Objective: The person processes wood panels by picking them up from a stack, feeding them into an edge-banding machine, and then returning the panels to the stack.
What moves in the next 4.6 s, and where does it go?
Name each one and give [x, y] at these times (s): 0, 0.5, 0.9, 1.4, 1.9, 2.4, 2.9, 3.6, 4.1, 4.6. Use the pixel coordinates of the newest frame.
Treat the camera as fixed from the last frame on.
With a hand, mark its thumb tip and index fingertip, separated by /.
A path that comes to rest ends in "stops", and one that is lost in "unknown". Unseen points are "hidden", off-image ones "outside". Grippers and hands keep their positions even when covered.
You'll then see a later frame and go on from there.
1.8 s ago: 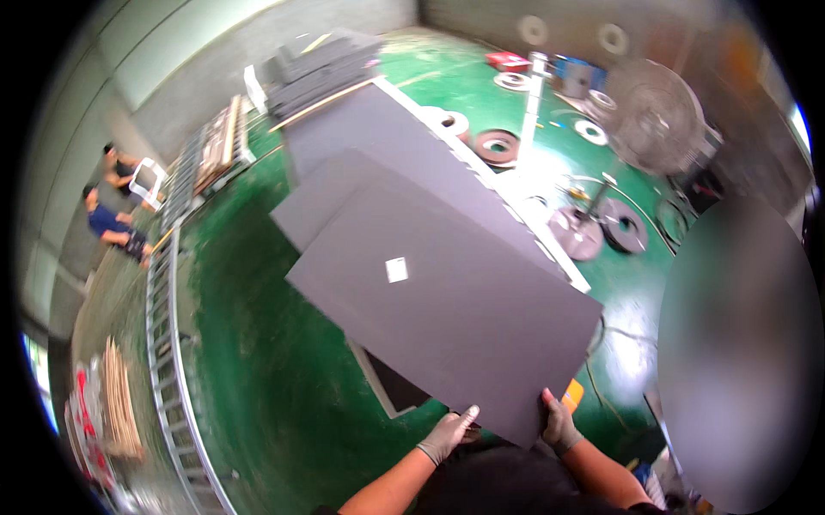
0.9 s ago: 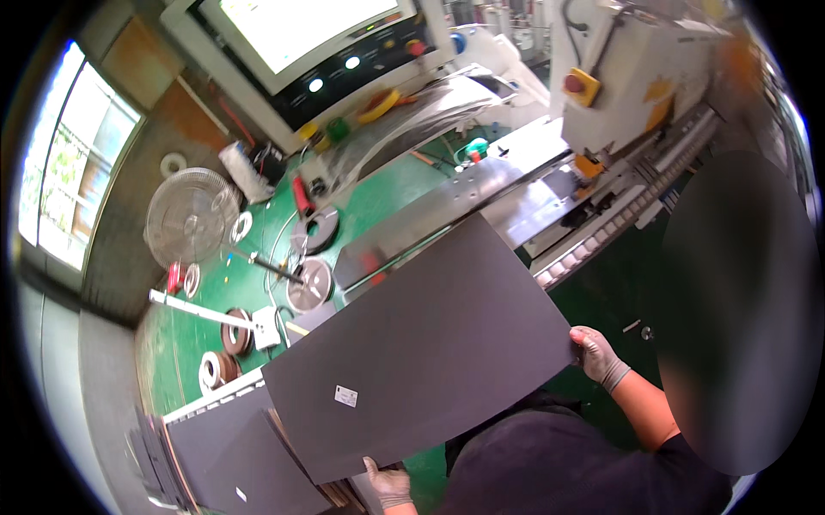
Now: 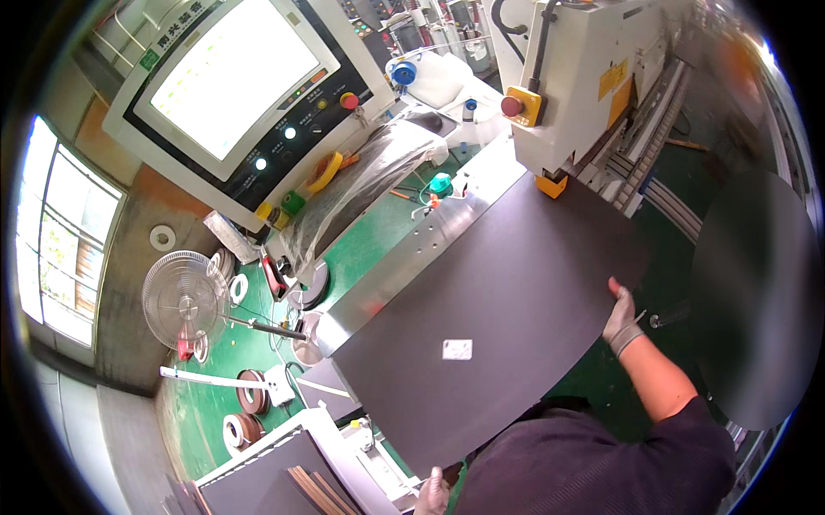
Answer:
dark grey wood panel with white label: [483, 315] [548, 276] [565, 253] [592, 295] stops
dark grey wood panel with white label: [277, 497] [277, 497] [277, 497] outside outside outside outside [295, 490] [390, 427] [475, 357]
left hand: [442, 476]/[447, 475] [500, 433]/[504, 430] [406, 508]/[416, 504] outside outside outside outside outside [389, 493]/[392, 479] [361, 488]/[368, 479]
right hand: [613, 278]/[596, 280] [595, 302]/[570, 304] [610, 285]/[585, 287] [543, 319]/[537, 334] [465, 327]/[476, 322] [426, 438]/[418, 428] [346, 453]/[345, 451] [488, 396]/[492, 400] [565, 353]/[563, 347] [550, 354]/[539, 353]

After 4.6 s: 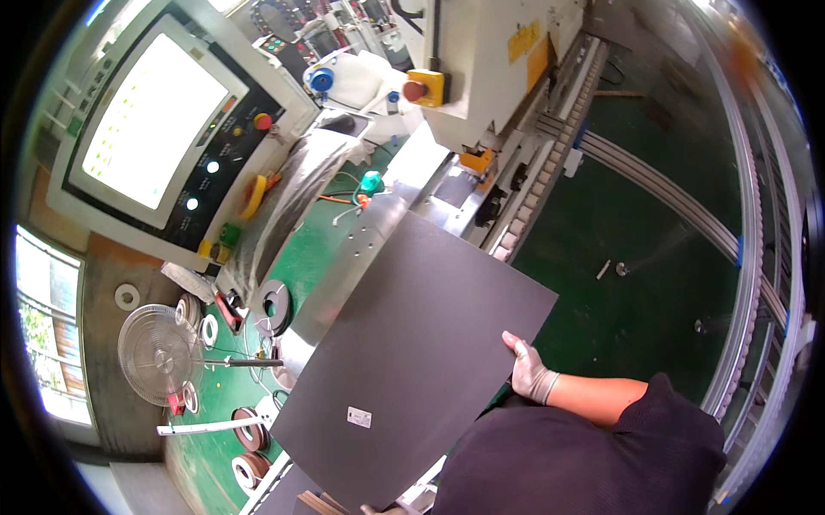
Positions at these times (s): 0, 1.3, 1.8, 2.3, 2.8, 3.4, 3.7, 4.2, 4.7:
dark grey wood panel with white label: [410, 354] [493, 249] [543, 213] [490, 201] [610, 216] hidden hidden hidden hidden
left hand: [371, 497]/[376, 487] [426, 423]/[440, 422] [439, 409]/[438, 404] [367, 514]/[376, 507] outside outside outside outside outside
right hand: [514, 327]/[504, 328] [595, 192]/[587, 192] [522, 296]/[511, 304] [549, 246]/[542, 248] [436, 441]/[441, 433] [356, 477]/[345, 467] [382, 493]/[395, 486] [362, 513]/[356, 509] [335, 454]/[345, 442]

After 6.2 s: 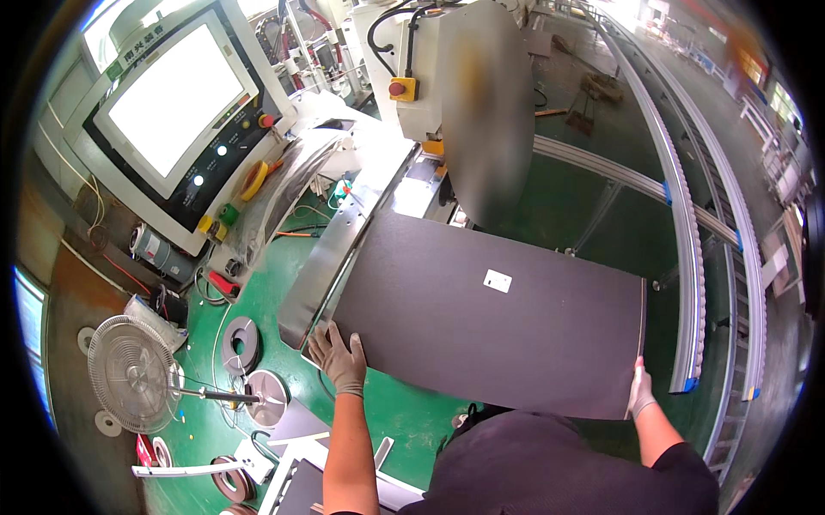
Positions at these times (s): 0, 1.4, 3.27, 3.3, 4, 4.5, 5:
dark grey wood panel with white label: [490, 315] [538, 214] hidden hidden hidden hidden hidden
left hand: [356, 336]/[332, 322] [400, 206]/[378, 198] outside outside outside outside/[560, 506] outside/[611, 505]
right hand: [642, 357]/[623, 363] [654, 250]/[651, 253] [349, 509]/[329, 505] [347, 509]/[328, 504] [459, 484]/[444, 467] outside/[375, 514] [371, 484]/[356, 469]

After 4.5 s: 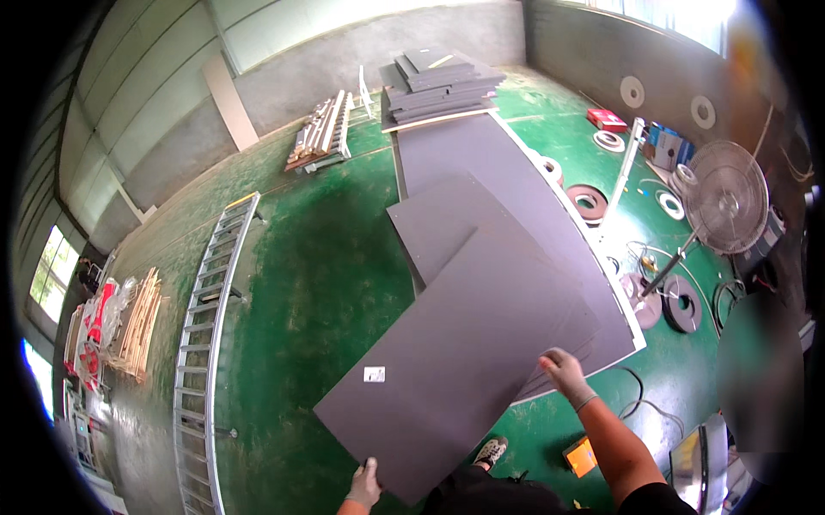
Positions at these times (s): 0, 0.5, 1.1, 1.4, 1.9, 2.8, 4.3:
dark grey wood panel with white label: [451, 360] [444, 394] [598, 402] [611, 493] outside outside hidden
dark grey wood panel with drilled holes: [445, 219] [445, 219] [445, 219] [445, 219] hidden hidden [495, 291]
left hand: [371, 456]/[376, 455] [311, 438]/[309, 452] [463, 277]/[464, 289] [661, 340]/[645, 337] [673, 490]/[691, 478] outside/[695, 513] [491, 406]/[471, 371]
right hand: [539, 364]/[542, 358] [563, 375]/[580, 371] outside outside outside outside [593, 424]/[601, 415]

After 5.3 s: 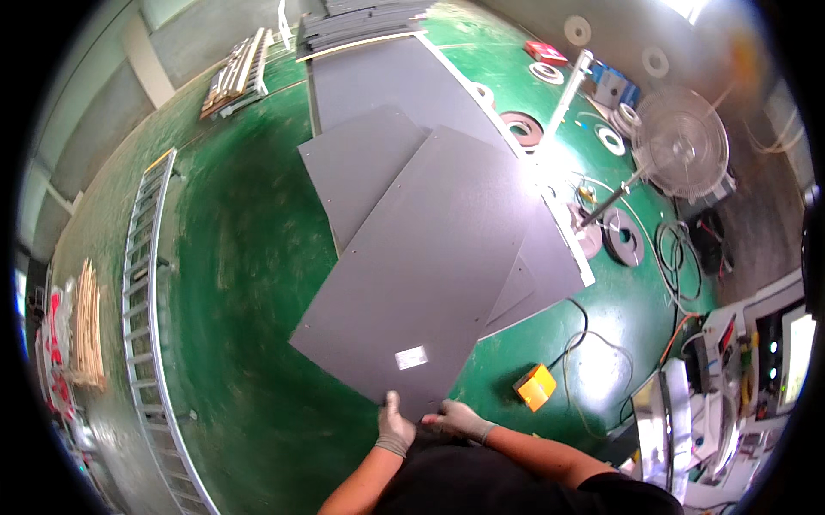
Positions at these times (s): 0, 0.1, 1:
dark grey wood panel with drilled holes: [425, 264] [426, 278] [547, 356]
left hand: [390, 393]/[404, 388] [357, 403]/[366, 398] [331, 247]/[344, 255]
right hand: [431, 419]/[441, 414] [423, 431]/[432, 420] [623, 437]/[608, 429]

